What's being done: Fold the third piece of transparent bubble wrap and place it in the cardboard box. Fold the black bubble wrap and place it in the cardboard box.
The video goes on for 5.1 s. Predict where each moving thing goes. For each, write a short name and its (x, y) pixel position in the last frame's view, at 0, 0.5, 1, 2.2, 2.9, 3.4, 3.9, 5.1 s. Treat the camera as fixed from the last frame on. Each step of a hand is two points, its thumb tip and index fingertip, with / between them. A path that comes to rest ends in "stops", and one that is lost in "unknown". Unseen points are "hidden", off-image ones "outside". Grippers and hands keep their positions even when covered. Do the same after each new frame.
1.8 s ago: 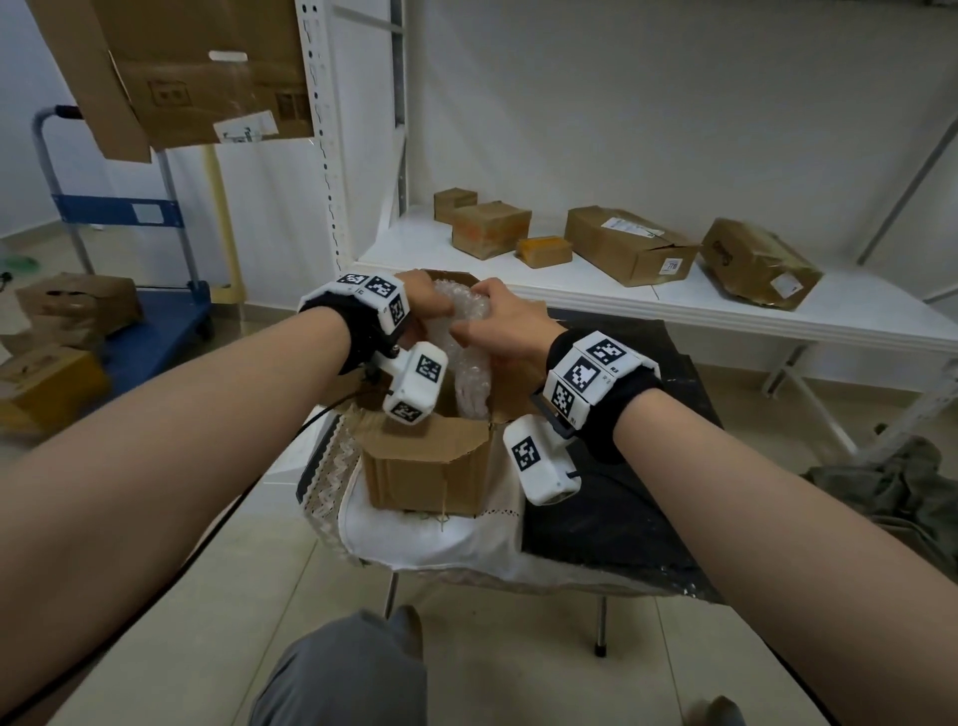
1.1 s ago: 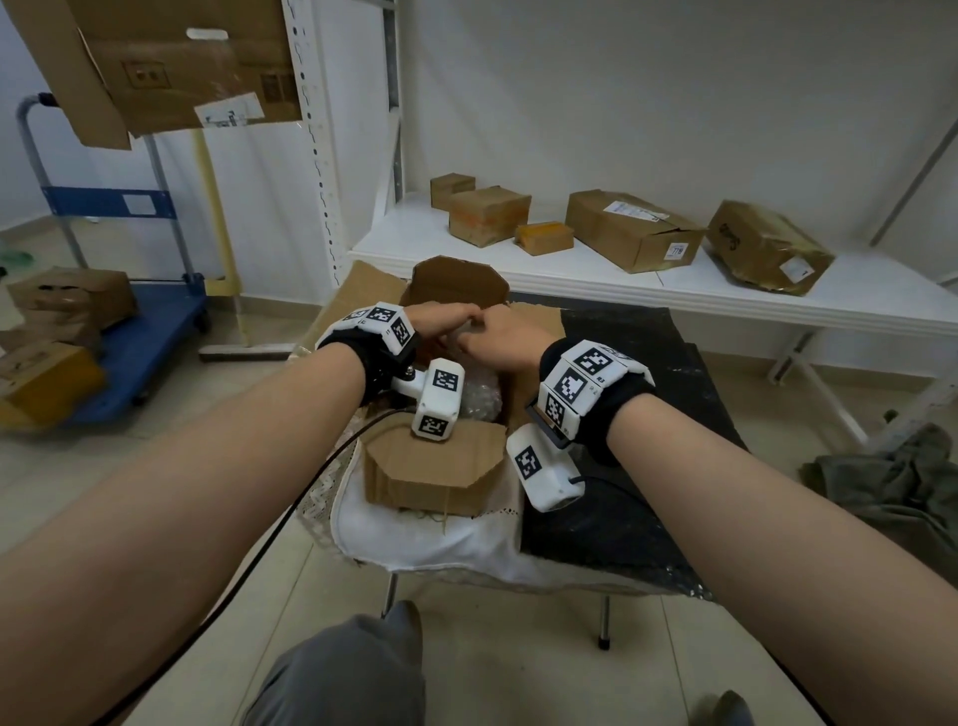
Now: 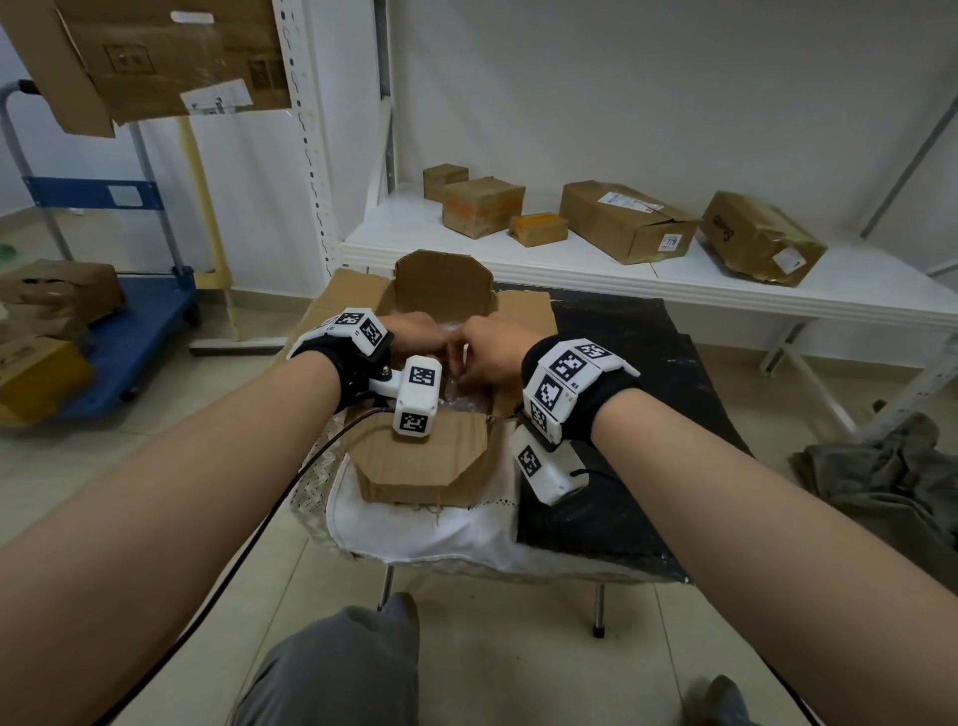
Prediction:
transparent bubble wrap: (465, 400) (452, 381) (471, 340) (461, 350) (424, 346) stops
black bubble wrap sheet: (614, 457) (614, 457) (614, 457) (614, 457) (614, 457) (614, 457) (634, 418) (651, 447)
left hand: (457, 349)/(445, 369) (460, 347)/(459, 349) (468, 373)/(458, 381) (455, 384)/(448, 393) (643, 371)/(635, 378) (670, 520)/(664, 495) (625, 553)/(648, 491) (609, 474)/(628, 461)
right hand: (457, 386)/(459, 376) (459, 404)/(458, 407) (473, 406)/(473, 400) (512, 327)/(488, 328) (644, 355)/(632, 351) (687, 449)/(671, 453) (681, 461)/(668, 463) (724, 487)/(734, 484)

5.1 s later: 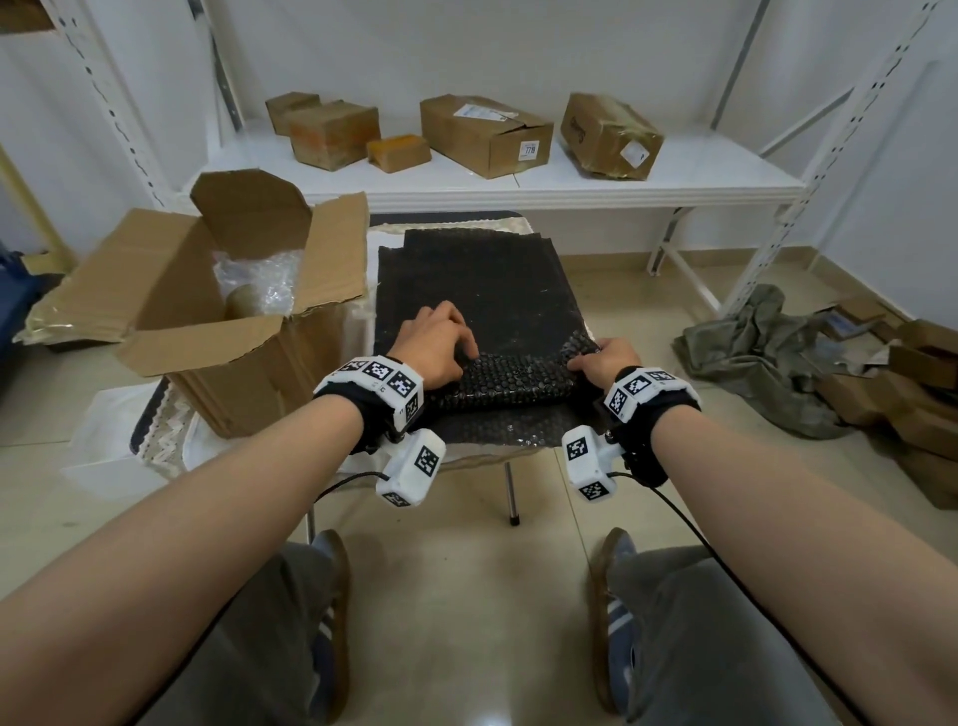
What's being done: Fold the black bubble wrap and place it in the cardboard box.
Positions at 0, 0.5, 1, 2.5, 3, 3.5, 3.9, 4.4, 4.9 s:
black bubble wrap sheet: (491, 337) (487, 341) (515, 337) (508, 348) (515, 355) (520, 361) (525, 354) (528, 323) (506, 337)
left hand: (460, 369)/(476, 354) (472, 395)/(481, 366) (460, 322)/(455, 341) (414, 311)/(412, 318) (422, 324)/(418, 320) (424, 343)/(408, 328) (454, 393)/(441, 343) (427, 319)/(424, 328) (412, 319)/(404, 335)
right hand: (565, 362)/(577, 359) (569, 346)/(581, 350) (614, 284)/(597, 304) (601, 335)/(601, 337) (601, 345)/(610, 334) (603, 352)/(614, 357) (616, 363)/(628, 331) (664, 311)/(628, 333) (589, 337)/(597, 339)

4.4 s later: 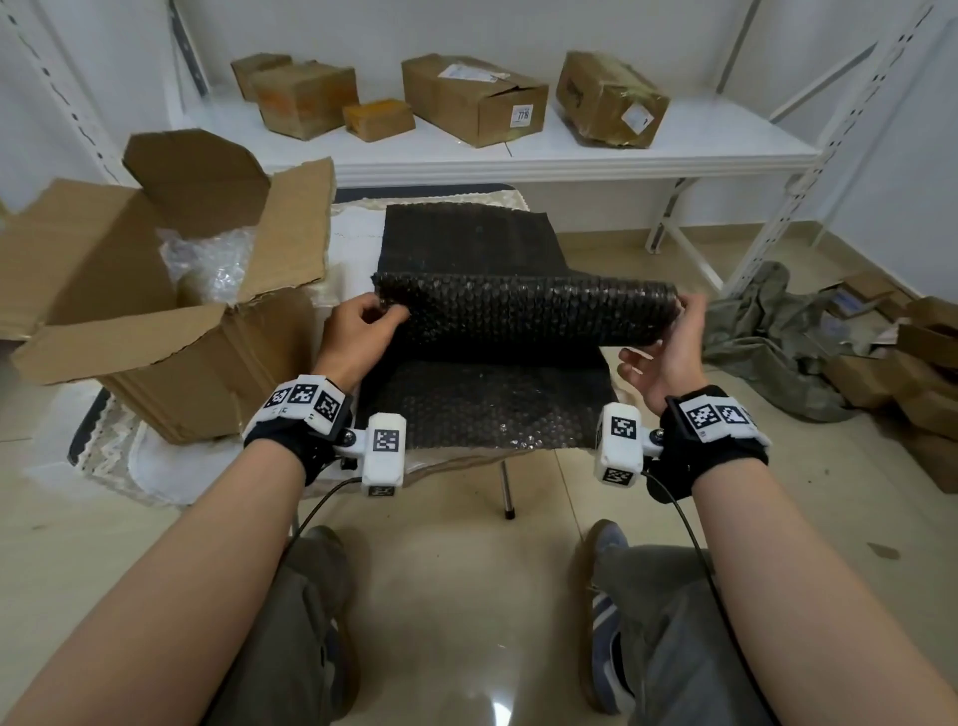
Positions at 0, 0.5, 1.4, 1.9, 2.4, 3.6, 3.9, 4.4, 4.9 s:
black bubble wrap sheet: (521, 311) (498, 331) (524, 301) (520, 266) (514, 305) (502, 364) (499, 371) (495, 399) (485, 402)
left hand: (408, 305)/(404, 315) (391, 305)/(384, 323) (450, 330)/(447, 307) (466, 279)/(470, 263) (502, 320)/(494, 327) (466, 306)/(468, 305) (456, 319)/(456, 281) (445, 323)/(471, 311) (465, 334)/(454, 324)
right hand: (676, 292)/(634, 318) (590, 323)/(600, 325) (653, 274)/(594, 303) (561, 268)/(540, 276) (523, 304)/(537, 288) (527, 324)/(518, 317) (532, 317)/(521, 304) (538, 322)/(514, 310) (553, 310)/(521, 329)

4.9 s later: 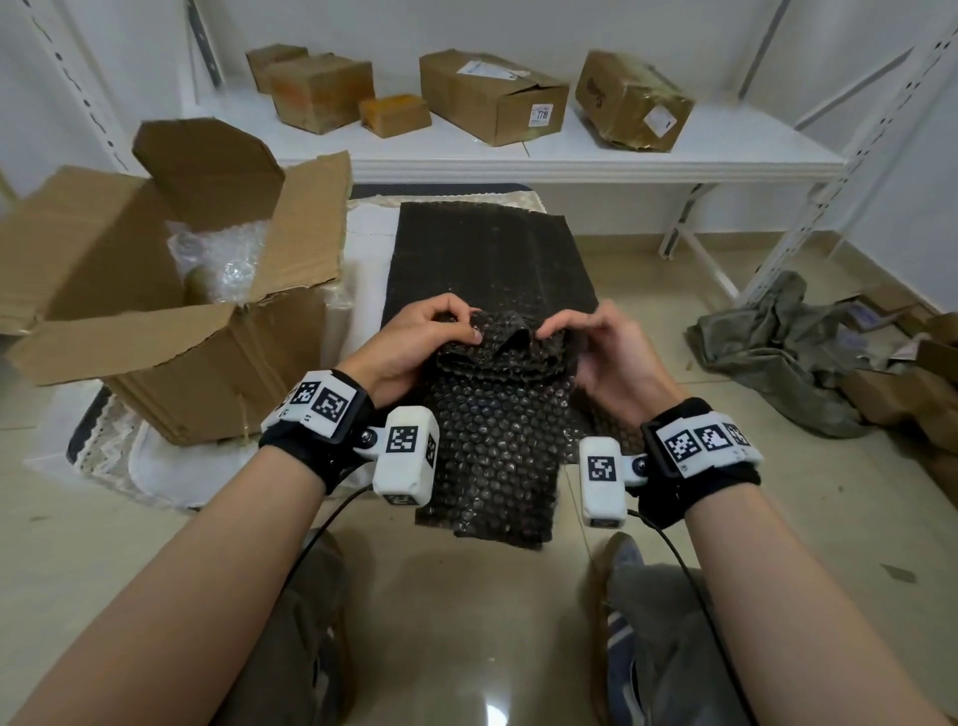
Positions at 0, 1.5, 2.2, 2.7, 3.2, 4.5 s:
black bubble wrap sheet: (501, 412) (342, 56) (90, 114) (111, 204) (99, 213) (171, 251)
left hand: (482, 340)/(471, 329) outside (88, 14)/outside (83, 106)/(104, 105) (49, 110)/(76, 134) (174, 182)/(150, 171)
right hand: (576, 317)/(542, 337) outside/(431, 23) (148, 117)/(176, 89) (192, 226)/(162, 219) (169, 217)/(159, 228) (159, 186)/(186, 194)

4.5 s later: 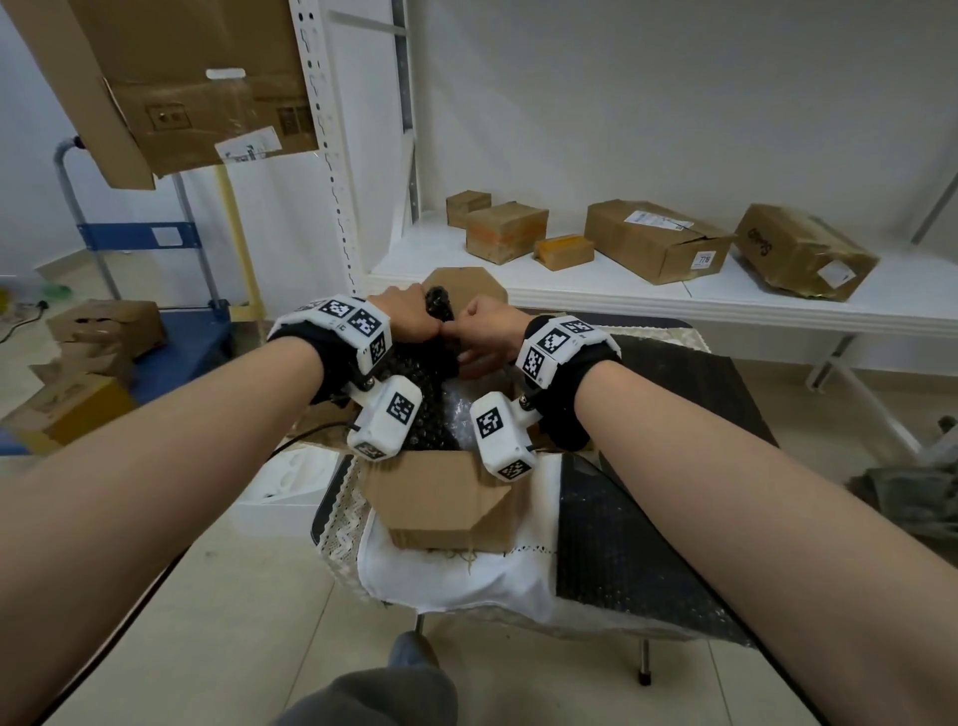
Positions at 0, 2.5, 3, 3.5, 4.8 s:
black bubble wrap sheet: (428, 382) (407, 398) (395, 402) (394, 405) (409, 376)
left hand: (443, 330)/(420, 317) (417, 362)/(455, 355) (409, 363)/(436, 348) (393, 380)/(429, 359) (379, 442)/(421, 417)

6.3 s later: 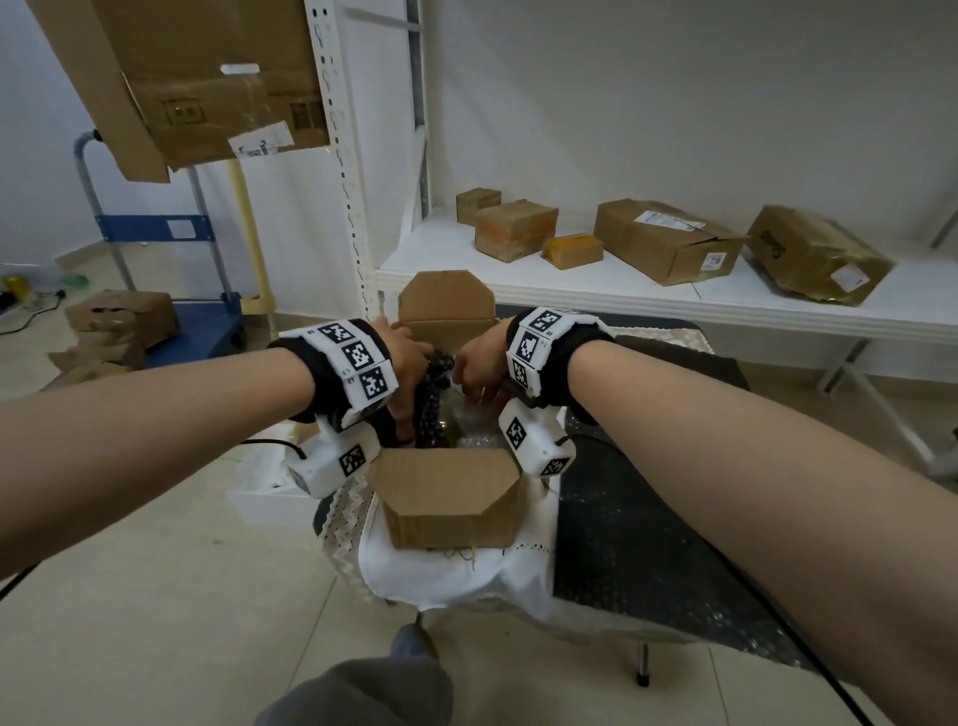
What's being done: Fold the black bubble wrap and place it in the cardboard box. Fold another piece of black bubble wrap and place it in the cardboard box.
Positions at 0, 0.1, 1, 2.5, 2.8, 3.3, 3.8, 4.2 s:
black bubble wrap sheet: (430, 404) (428, 401) (426, 386) (403, 385) stops
black bubble wrap sheet: (644, 516) (644, 516) (644, 516) (644, 516) (644, 516) (685, 465) (680, 463) (683, 483)
right hand: (465, 389)/(458, 387) (457, 379)/(450, 383) (453, 430)/(438, 424) (530, 316)/(532, 324) (654, 340)/(652, 350) (745, 626)/(708, 562) (752, 541)/(757, 508) (777, 530)/(800, 501)

